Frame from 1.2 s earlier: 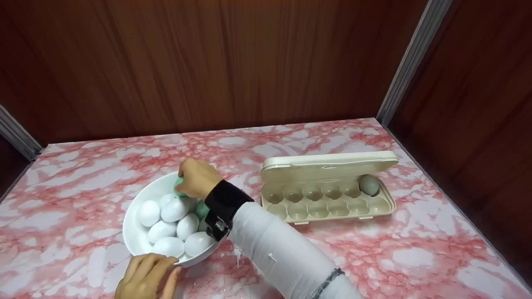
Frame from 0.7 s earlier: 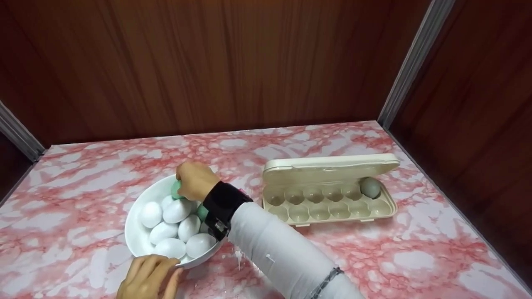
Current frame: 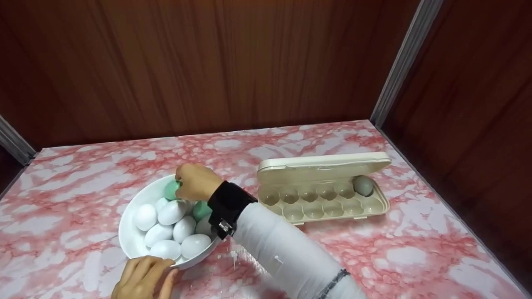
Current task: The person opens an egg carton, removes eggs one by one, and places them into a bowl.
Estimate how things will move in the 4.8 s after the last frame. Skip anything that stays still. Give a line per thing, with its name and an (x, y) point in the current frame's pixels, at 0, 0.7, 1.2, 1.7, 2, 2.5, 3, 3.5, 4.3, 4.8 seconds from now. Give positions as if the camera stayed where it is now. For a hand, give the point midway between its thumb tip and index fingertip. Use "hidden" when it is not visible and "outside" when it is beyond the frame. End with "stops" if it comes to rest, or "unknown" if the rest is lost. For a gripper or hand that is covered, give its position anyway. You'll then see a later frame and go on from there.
grey egg: (362, 185) (362, 185) (362, 185) (362, 185) (362, 185) (362, 186) (363, 185) (363, 185) (364, 181) (349, 178)
right hand: (184, 185) (213, 173) (286, 176) (341, 172) (355, 174) (363, 173) (365, 180) (364, 182) (367, 174) (350, 173)

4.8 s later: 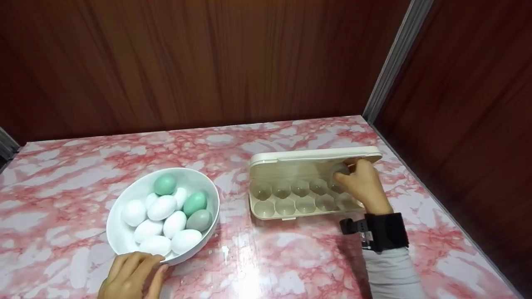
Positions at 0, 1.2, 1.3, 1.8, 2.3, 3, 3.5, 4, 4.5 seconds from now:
grey egg: (341, 173) (291, 186) (284, 189) (257, 201) (219, 201) (158, 188) (132, 194) (125, 215) (126, 232)
right hand: (341, 168) (292, 185) (285, 188) (256, 199) (219, 198) (160, 185) (135, 190) (132, 213) (134, 227)

